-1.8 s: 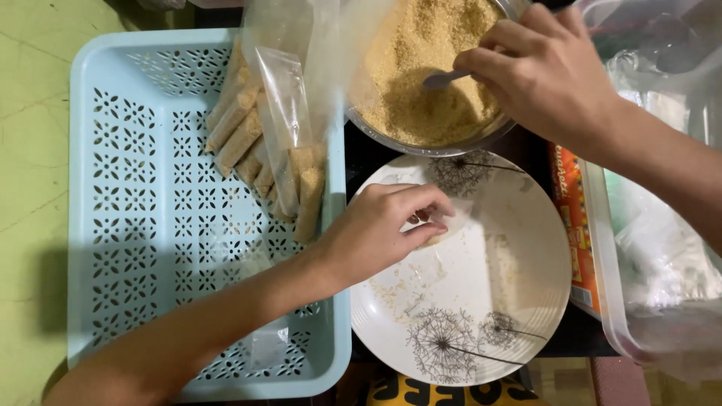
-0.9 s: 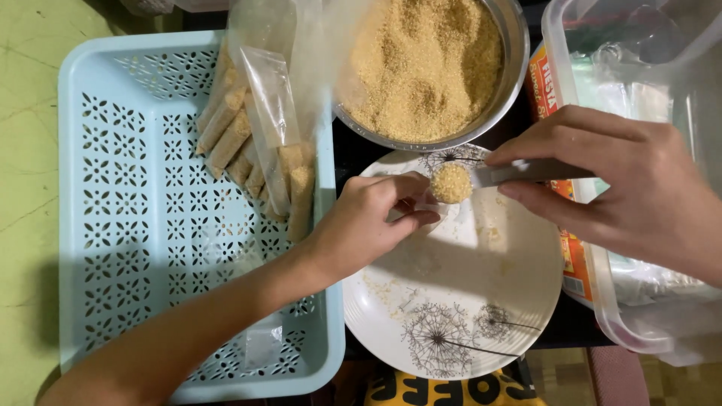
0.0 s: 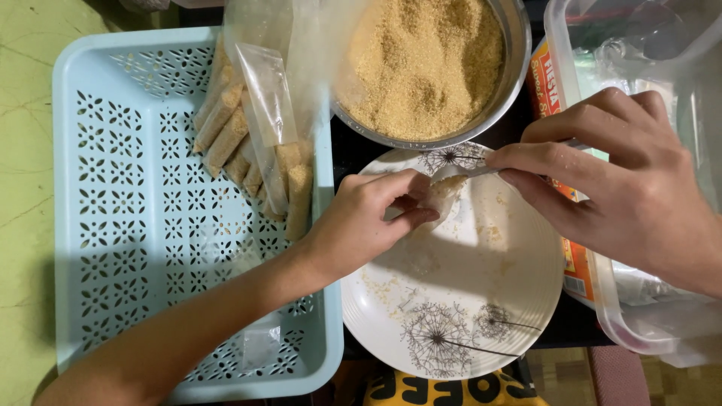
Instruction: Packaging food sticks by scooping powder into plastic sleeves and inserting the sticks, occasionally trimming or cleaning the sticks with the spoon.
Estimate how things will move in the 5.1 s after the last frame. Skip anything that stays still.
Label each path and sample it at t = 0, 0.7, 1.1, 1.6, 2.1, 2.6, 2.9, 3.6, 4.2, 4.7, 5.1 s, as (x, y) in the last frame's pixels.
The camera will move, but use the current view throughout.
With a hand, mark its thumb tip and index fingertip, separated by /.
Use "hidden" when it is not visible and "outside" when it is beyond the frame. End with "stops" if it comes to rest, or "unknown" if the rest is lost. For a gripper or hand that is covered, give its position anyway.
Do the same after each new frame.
gray measuring spoon: (505, 165) (454, 76) (443, 94) (515, 155) (510, 165) (502, 167) (469, 87) (489, 112) (511, 165) (481, 112) (432, 103)
right hand: (500, 159)/(494, 156) (449, 73)/(448, 63) (444, 100)/(441, 84) (512, 165)/(499, 141) (502, 162)/(502, 153) (506, 151)/(501, 161) (470, 81)/(469, 72) (483, 127)/(463, 105) (504, 164)/(488, 158) (488, 111)/(463, 109) (431, 113)/(422, 93)

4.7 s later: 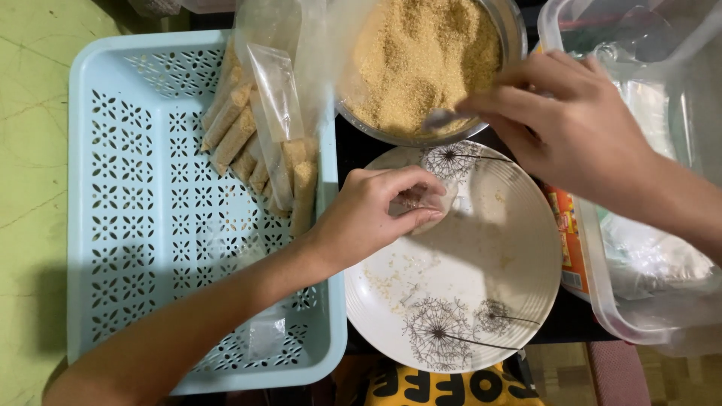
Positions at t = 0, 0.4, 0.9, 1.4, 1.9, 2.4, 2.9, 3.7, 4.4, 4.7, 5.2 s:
gray measuring spoon: (479, 109) (433, 103) (513, 143) (503, 159) (476, 87) (438, 100) (513, 145) (490, 156) (450, 102) (514, 142) (507, 162)
left hand: (440, 220)/(444, 195) (440, 218)/(438, 200) (438, 221)/(430, 206) (441, 220)/(443, 199) (441, 217)/(443, 198) (440, 213)/(438, 198) (438, 216)/(428, 208) (440, 218)/(435, 199) (441, 214)/(439, 197) (438, 217)/(444, 193) (439, 217)/(444, 194)
right hand: (487, 108)/(462, 106) (432, 112)/(423, 94) (505, 163)/(495, 132) (495, 154)/(495, 154) (482, 82)/(478, 76) (427, 105)/(428, 89) (504, 158)/(491, 136) (505, 145)/(490, 153) (455, 102)/(444, 94) (507, 149)/(489, 131) (501, 161)/(494, 155)

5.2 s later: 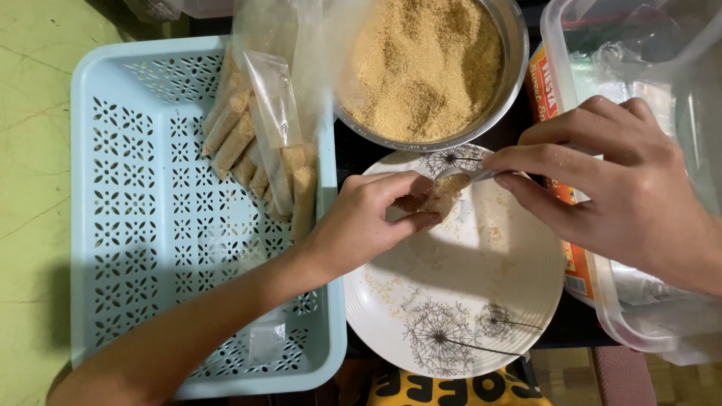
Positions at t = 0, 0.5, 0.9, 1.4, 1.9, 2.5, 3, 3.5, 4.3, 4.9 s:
gray measuring spoon: (505, 168) (497, 151) (428, 89) (474, 118) (499, 164) (487, 179) (474, 195) (481, 194) stops
narrow clear plastic sleeve: (439, 206) (438, 208) (432, 210) (433, 205) (433, 202) (427, 206) (430, 204) (435, 184) (444, 170) (443, 148)
left hand: (437, 223)/(442, 199) (431, 222)/(426, 203) (440, 224)/(433, 198) (440, 221)/(441, 199) (433, 218)/(431, 194) (438, 220)/(440, 195) (438, 217)/(440, 189) (437, 211)/(444, 174) (449, 229)/(455, 201) (444, 215)/(456, 201)
right hand: (499, 167)/(492, 161) (496, 152)/(489, 144) (430, 85)/(424, 72) (476, 122)/(467, 107) (498, 166)/(489, 154) (489, 161)/(487, 176) (482, 205)/(471, 195) (456, 168)/(455, 160) (466, 154)/(462, 127) (465, 178)/(453, 68)

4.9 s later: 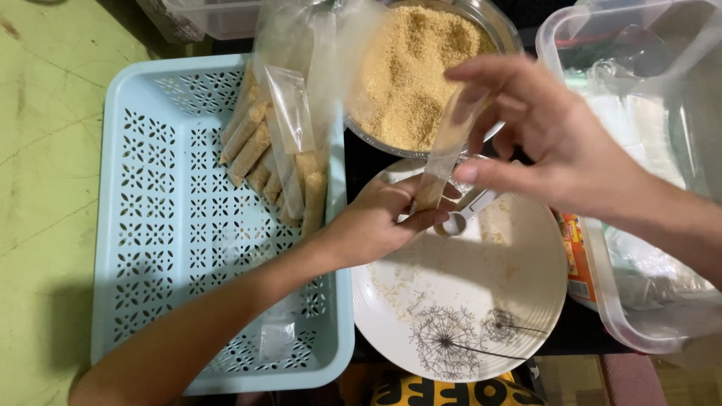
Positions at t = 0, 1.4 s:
left hand: (446, 216)/(458, 204) (441, 211)/(427, 211)
right hand: (465, 177)/(452, 78) (458, 127)/(429, 127)

